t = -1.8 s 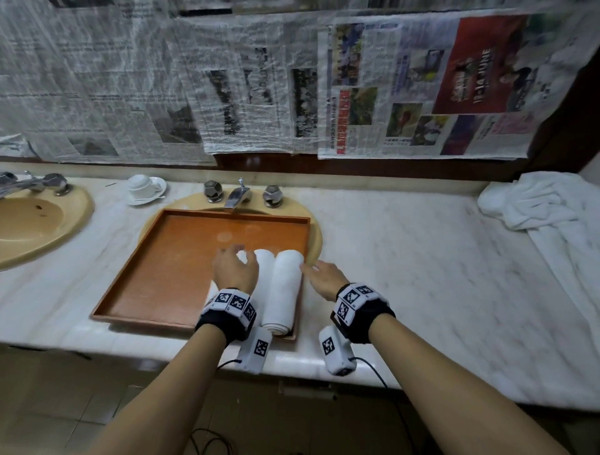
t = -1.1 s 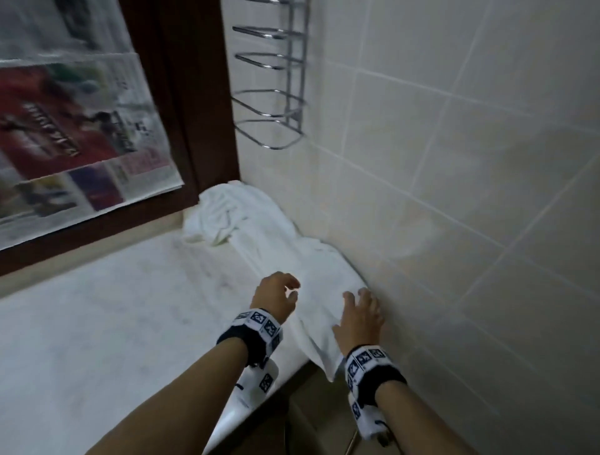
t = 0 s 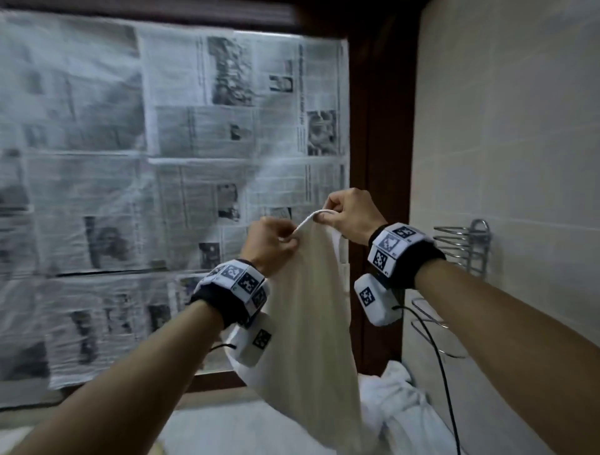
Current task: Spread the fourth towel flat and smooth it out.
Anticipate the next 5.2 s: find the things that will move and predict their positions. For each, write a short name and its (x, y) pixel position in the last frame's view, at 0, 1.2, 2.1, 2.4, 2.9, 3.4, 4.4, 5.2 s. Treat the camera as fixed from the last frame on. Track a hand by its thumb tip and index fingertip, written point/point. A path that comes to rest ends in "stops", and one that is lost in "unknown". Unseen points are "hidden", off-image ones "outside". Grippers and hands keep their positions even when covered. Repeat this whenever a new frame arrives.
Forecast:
white hand towel with label: (307, 338) (269, 297) outside outside outside outside outside outside
left hand: (293, 241)/(299, 240) (173, 155)/(171, 177) (206, 354)/(205, 362) outside outside outside outside outside
right hand: (313, 217)/(325, 220) (351, 160)/(352, 179) (315, 350)/(317, 360) outside outside outside outside outside

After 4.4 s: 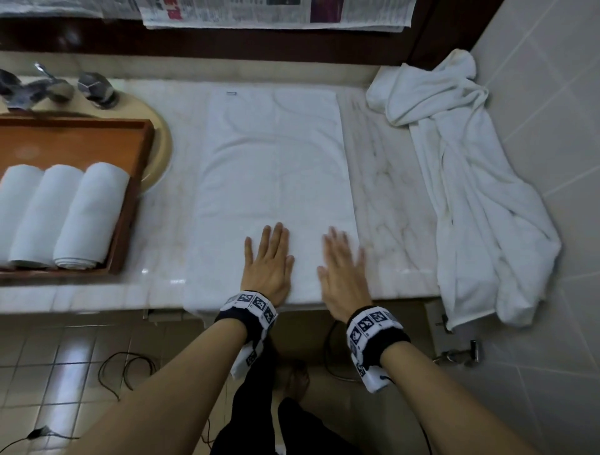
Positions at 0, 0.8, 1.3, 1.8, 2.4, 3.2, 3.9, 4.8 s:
white hand towel with label: (275, 206) (279, 206) (276, 202) (277, 196) (282, 186) (285, 173) (284, 176) (283, 207)
left hand: (291, 255)/(285, 230) (232, 210)/(209, 195) (260, 182)/(250, 167) (271, 156)/(268, 143) (230, 120)/(211, 120) (254, 99)/(240, 97) (242, 108)/(238, 95) (239, 194)/(232, 172)
right hand: (321, 264)/(329, 235) (331, 212)/(353, 195) (291, 190)/(301, 170) (284, 164)/(287, 145) (321, 135)/(340, 123) (308, 114)/(321, 100) (317, 111)/(331, 98) (325, 191)/(340, 172)

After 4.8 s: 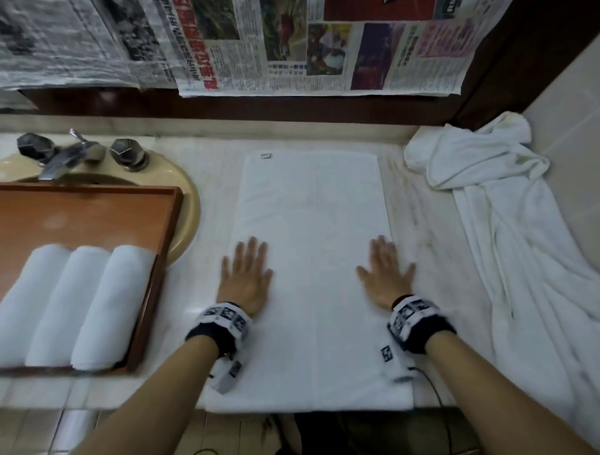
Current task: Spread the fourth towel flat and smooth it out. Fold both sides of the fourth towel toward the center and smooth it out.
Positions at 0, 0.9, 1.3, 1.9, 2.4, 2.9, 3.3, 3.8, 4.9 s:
white hand towel with label: (314, 281) (311, 286) (310, 285) (310, 277) (315, 253) (318, 252) (313, 263) (307, 258) (271, 250)
left hand: (268, 268)/(261, 242) (280, 345)/(274, 310) (283, 326)/(274, 292) (310, 236)/(305, 217) (286, 195)/(280, 179) (307, 195)/(303, 177) (259, 192)/(251, 174) (265, 191)/(254, 178) (254, 200)/(250, 209)
right hand: (361, 265)/(376, 242) (331, 354)/(333, 319) (326, 324)/(335, 292) (317, 243)/(315, 220) (336, 200)/(338, 180) (323, 198)/(324, 177) (368, 172)/(374, 153) (341, 155)/(340, 148) (261, 131)/(263, 137)

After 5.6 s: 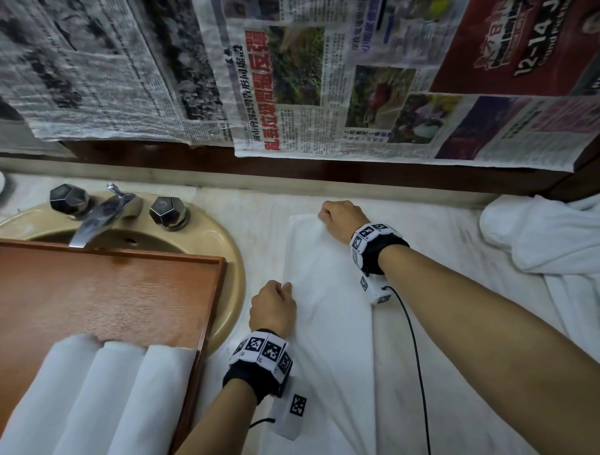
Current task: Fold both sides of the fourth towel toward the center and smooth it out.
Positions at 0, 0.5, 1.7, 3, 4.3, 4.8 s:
white hand towel with label: (328, 342) (330, 342) (330, 348) (330, 406) (326, 432) (325, 449)
left hand: (283, 281)/(284, 299) (290, 283)/(286, 305) (288, 287)/(288, 306) (306, 321)/(301, 305) outside outside
right hand: (325, 213)/(326, 219) (351, 225)/(351, 224) (334, 225)/(328, 224) (360, 379)/(355, 354) outside/(362, 416) outside/(365, 428)

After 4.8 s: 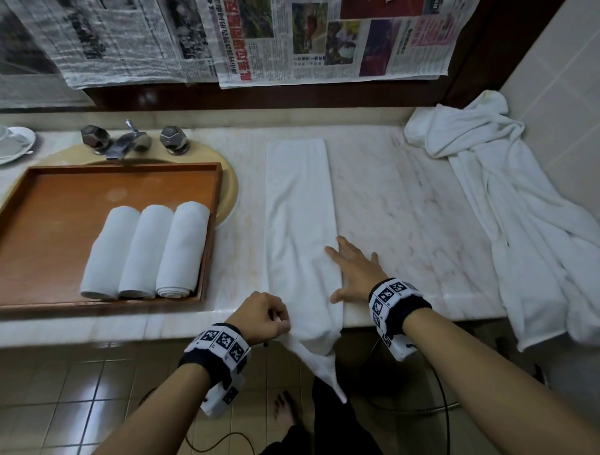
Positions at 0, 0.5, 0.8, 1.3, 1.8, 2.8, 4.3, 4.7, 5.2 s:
white hand towel with label: (302, 249) (303, 245) (303, 245) (303, 246) (303, 248) (304, 245) (305, 230) (303, 221) (307, 207)
left hand: (288, 325)/(285, 327) (287, 324)/(276, 311) (288, 324)/(276, 310) (283, 317)/(270, 293) (266, 325)/(264, 329) (290, 298)/(279, 273) (285, 180)/(269, 177) (289, 179)/(279, 167) (293, 164)/(292, 146)
right hand: (330, 299)/(329, 247) (333, 308)/(347, 311) (338, 312)/(347, 320) (341, 307)/(354, 322) (345, 312)/(348, 320) (300, 311)/(297, 282) (311, 196)/(316, 177) (312, 192)/(317, 172) (313, 163)/(316, 147)

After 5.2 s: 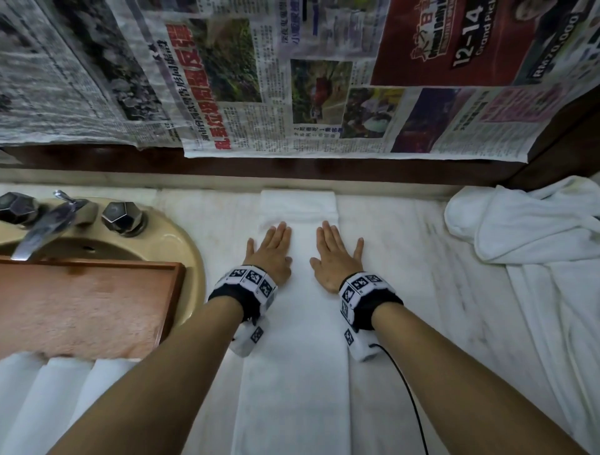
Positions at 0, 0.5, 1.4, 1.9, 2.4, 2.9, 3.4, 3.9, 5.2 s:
white hand towel with label: (300, 324) (296, 348) (291, 398) (292, 399) (293, 381) (291, 394) (289, 407) (286, 418) (296, 388)
left hand: (286, 259)/(287, 229) (268, 307)/(271, 274) (219, 451)/(213, 403) (267, 422)/(273, 375) (251, 439)/(251, 392) outside/(257, 436) outside outside (287, 385)/(272, 343)
right hand: (313, 260)/(320, 232) (334, 309)/(341, 277) (335, 454)/(356, 408) (303, 426)/(312, 378) (322, 435)/(334, 386) outside/(315, 434) outside outside (318, 384)/(319, 347)

